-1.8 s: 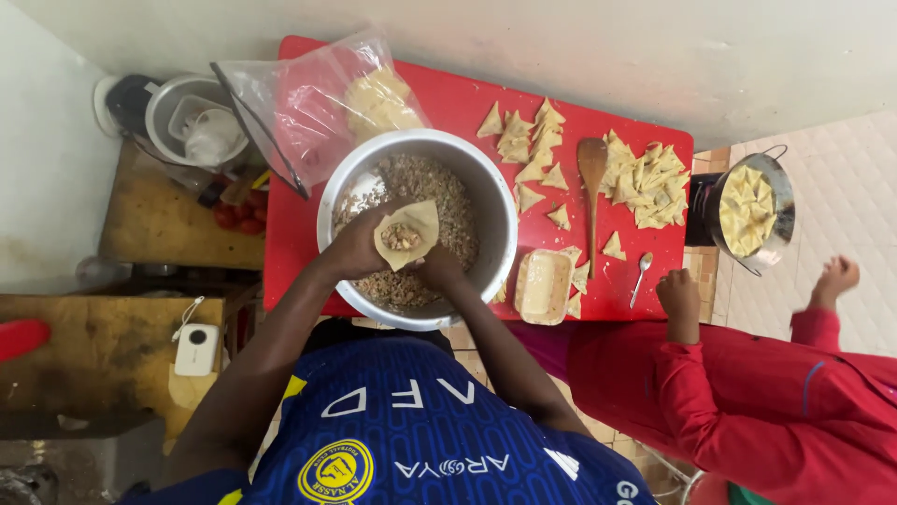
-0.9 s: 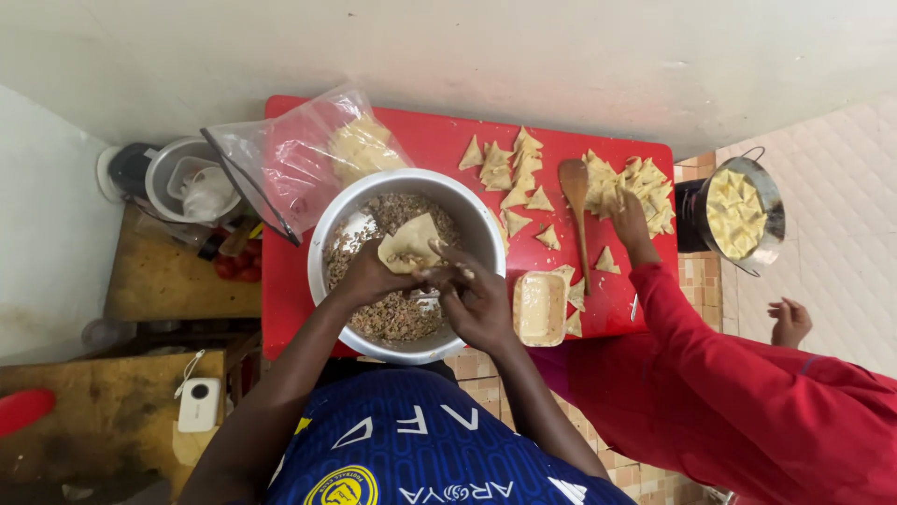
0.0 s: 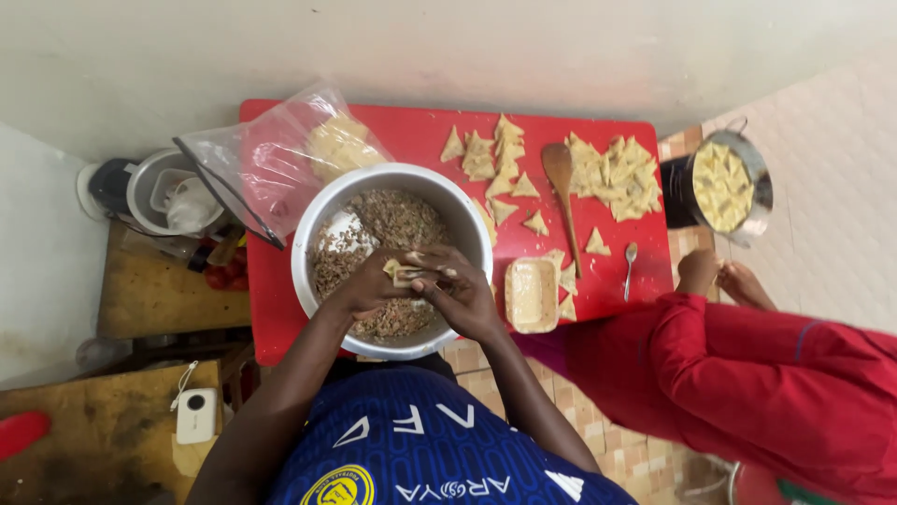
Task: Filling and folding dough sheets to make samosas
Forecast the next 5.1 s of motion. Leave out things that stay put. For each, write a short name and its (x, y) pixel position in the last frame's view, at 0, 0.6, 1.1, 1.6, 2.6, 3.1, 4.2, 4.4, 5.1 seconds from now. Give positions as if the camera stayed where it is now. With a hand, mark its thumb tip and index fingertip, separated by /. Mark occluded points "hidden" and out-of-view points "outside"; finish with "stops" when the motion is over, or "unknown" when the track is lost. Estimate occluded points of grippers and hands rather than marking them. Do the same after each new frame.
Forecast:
dough sheet folded into a samosa: (401, 272) (455, 266) (475, 238) (447, 251) (469, 249) (531, 249) (481, 126) stops
left hand: (430, 297)/(430, 275) (453, 259)/(455, 251) (478, 250)/(476, 231) (445, 258)/(450, 235) (457, 240)/(457, 230) (551, 247)/(521, 234) (496, 172)/(489, 171) (448, 218)/(447, 216) (442, 246)/(443, 242)
right hand: (414, 279)/(414, 269) (501, 272)/(511, 261) (510, 326)/(517, 311) (530, 291)/(556, 298) (456, 283)/(496, 250) (547, 301)/(562, 285) (526, 288)/(528, 277) (493, 298)/(493, 277) (495, 282)/(497, 269)

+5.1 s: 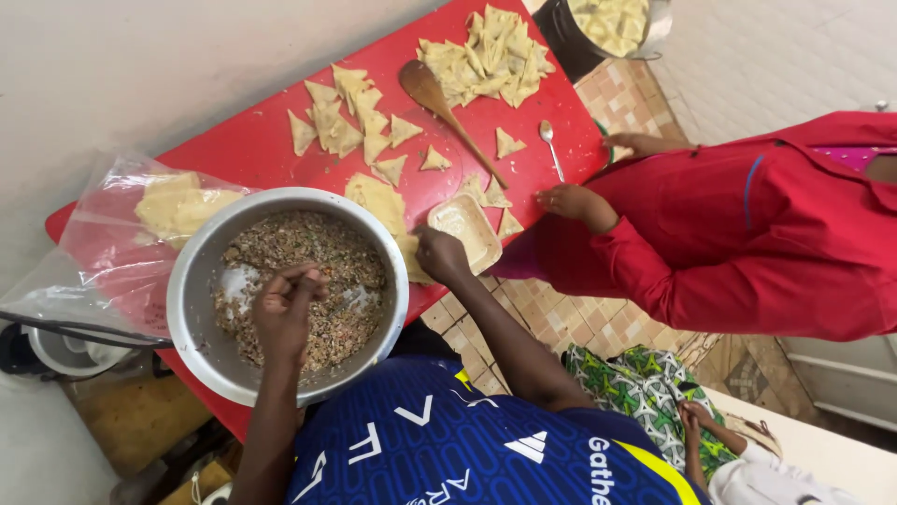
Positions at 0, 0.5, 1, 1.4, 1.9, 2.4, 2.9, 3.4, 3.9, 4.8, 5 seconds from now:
dough sheet folded into a samosa: (413, 257) (341, 274) (300, 285) (283, 294) (265, 351) (230, 359) (186, 373) (257, 311) (245, 330) (259, 322) (263, 332)
metal filling spoon: hidden hidden hidden hidden hidden hidden (320, 306) (275, 316) (320, 310) (324, 298) hidden
left hand: (312, 272)/(313, 267) (354, 293)/(337, 241) (295, 297)/(291, 265) (271, 310)/(242, 280) (309, 396)/(256, 295) (255, 392)/(217, 334) (209, 393)/(165, 354) (275, 329)/(240, 287) (278, 345)/(235, 294) (285, 347)/(239, 294) (293, 356)/(217, 277)
right hand: (417, 248)/(413, 234) (364, 233)/(372, 207) (316, 294)/(310, 267) (301, 281)/(297, 262) (254, 305)/(246, 301) (332, 318)/(333, 313) (333, 305)/(341, 303) (290, 323)/(286, 319) (325, 313)/(334, 298) (319, 294)/(322, 287) (266, 315)/(266, 272)

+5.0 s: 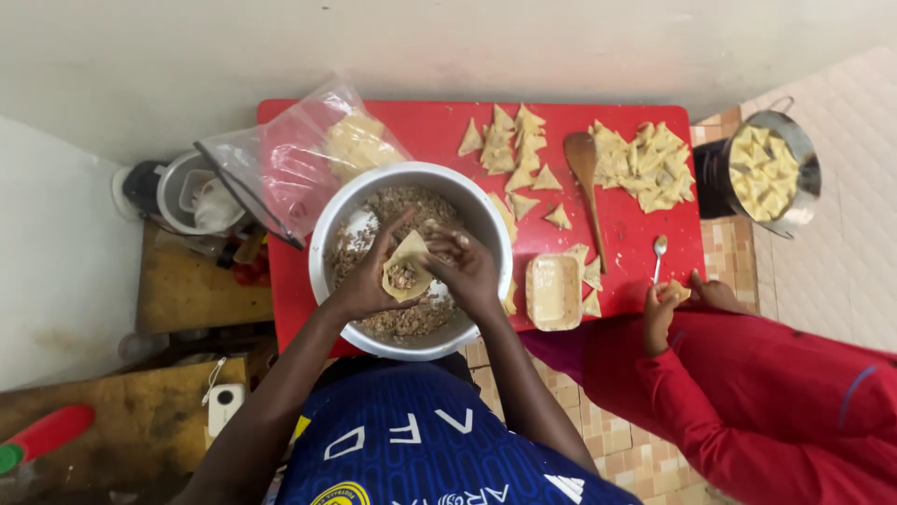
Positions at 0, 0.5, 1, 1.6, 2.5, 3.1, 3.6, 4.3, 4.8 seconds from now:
dough sheet folded into a samosa: (406, 269) (422, 249) (437, 264) (451, 269) (464, 257) (498, 263) (480, 239) (466, 253) (514, 259)
left hand: (417, 301)/(404, 208) (445, 287)/(426, 263) (461, 284)/(464, 281) (473, 289)/(484, 278) (475, 273)/(482, 234) (501, 252)/(514, 229) (480, 240)/(477, 231) (470, 262)/(478, 237) (506, 275)/(509, 243)
right hand: (416, 257)/(431, 226) (456, 294)/(447, 245) (506, 270)/(503, 260) (579, 260)/(567, 236) (463, 268)/(473, 228) (506, 272)/(517, 255) (543, 334)/(552, 318) (533, 306)/(556, 310) (502, 288)/(529, 251)

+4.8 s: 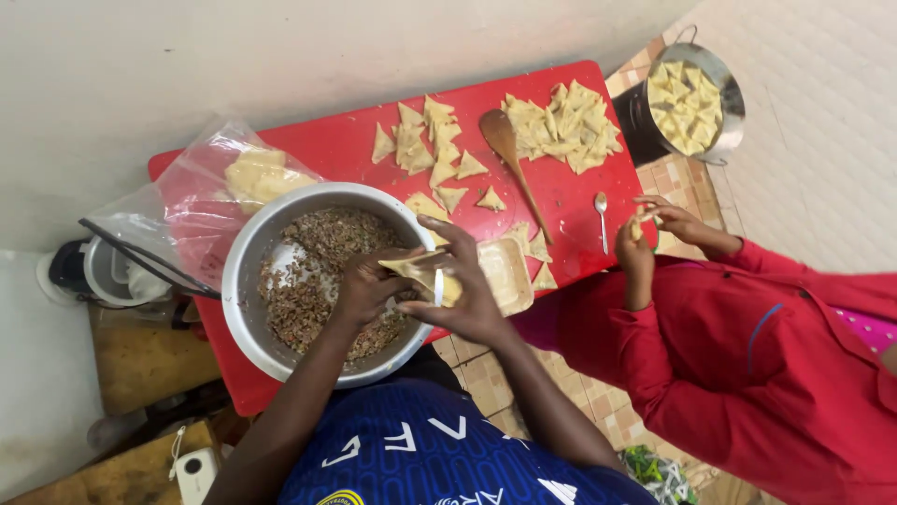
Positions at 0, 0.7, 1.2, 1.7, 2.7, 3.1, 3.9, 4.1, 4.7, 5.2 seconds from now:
dough sheet folded into a samosa: (415, 269) (477, 226) (458, 154) stops
dough sheet folded into a samosa: hidden hidden hidden hidden (376, 267) (354, 265) (320, 303) (321, 292) (257, 283) (275, 284)
metal filling spoon: hidden hidden hidden hidden hidden hidden hidden hidden (329, 287) (345, 271)
left hand: (419, 285)/(415, 251) (485, 237)/(484, 224) (470, 170)/(472, 151) (396, 249)/(394, 238) (365, 265)/(363, 261) (334, 279)/(322, 258) (367, 335)/(346, 270) (343, 330)/(316, 264) (264, 323)/(227, 256) (294, 310)/(265, 254)
right hand: (393, 308)/(409, 264) (498, 265)/(512, 245) (451, 255)/(451, 244) (452, 221)/(450, 200) (376, 266)/(384, 241) (372, 254)/(385, 234) (303, 256)/(300, 238) (332, 237)/(339, 247) (332, 285)/(340, 280) (378, 283)/(376, 291)

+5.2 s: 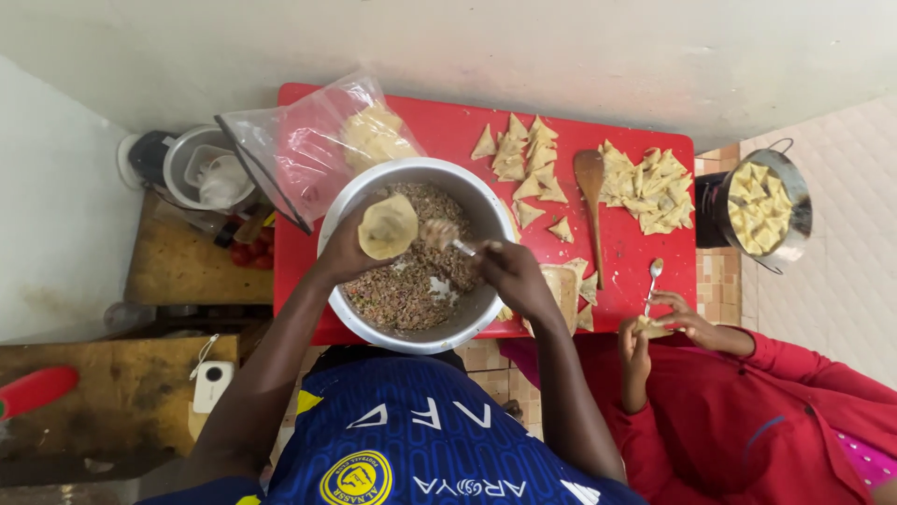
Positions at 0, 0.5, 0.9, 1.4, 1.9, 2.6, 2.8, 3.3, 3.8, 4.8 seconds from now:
dough sheet folded into a samosa: (387, 229) (405, 246) (380, 239) (405, 246) (411, 262) (426, 246) (430, 252) (440, 266) (484, 269) (464, 265)
metal filling spoon: (451, 240) (449, 259) (416, 307) (462, 217) (434, 290) hidden hidden hidden hidden hidden
left hand: (395, 258)/(387, 199) (415, 274)/(416, 218) (391, 264)/(385, 209) (413, 276)/(416, 227) (422, 285)/(427, 236) (439, 285)/(437, 252) (441, 283)/(449, 260) (468, 305)/(481, 272) (495, 269)/(497, 258) (470, 277)/(482, 240)
right hand: (478, 261)/(472, 267) (458, 249)/(458, 250) (441, 308)/(442, 307) (474, 242)/(471, 242) (430, 259)/(427, 258) (451, 287)/(442, 227) (449, 293)/(435, 248) (459, 278)/(456, 268) (522, 281)/(532, 272) (558, 291)/(580, 298)

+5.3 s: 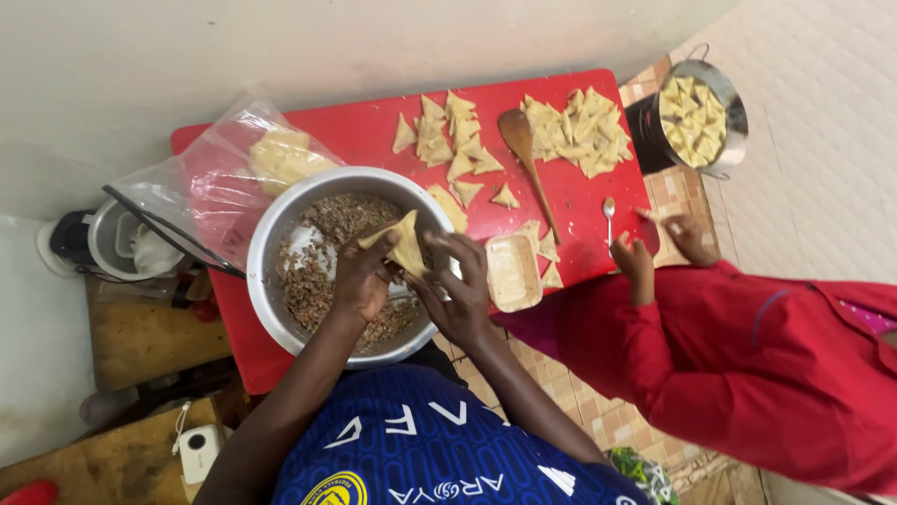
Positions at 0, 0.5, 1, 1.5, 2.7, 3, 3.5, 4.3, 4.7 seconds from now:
dough sheet folded into a samosa: (398, 243) (482, 250) (465, 191) (465, 176) stops
dough sheet cone: hidden hidden hidden hidden (373, 272) (355, 288) (298, 276) (349, 270) (337, 274)
metal filling spoon: hidden hidden hidden hidden (397, 305) (397, 305) (366, 292) (348, 274) (336, 285)
left hand: (397, 236)/(396, 224) (488, 258)/(478, 249) (493, 202)/(490, 182) (450, 247)/(446, 232) (381, 281)/(367, 232) (376, 343)/(349, 247) (316, 314)/(284, 249) (359, 300)/(340, 245) (342, 302)/(339, 257)
right hand: (405, 279)/(422, 280) (499, 276)/(513, 257) (461, 289)/(459, 274) (495, 242)/(490, 237) (385, 260)/(387, 241) (382, 257)/(382, 259) (391, 304)/(391, 287) (384, 278)/(391, 272) (375, 283)/(374, 276)

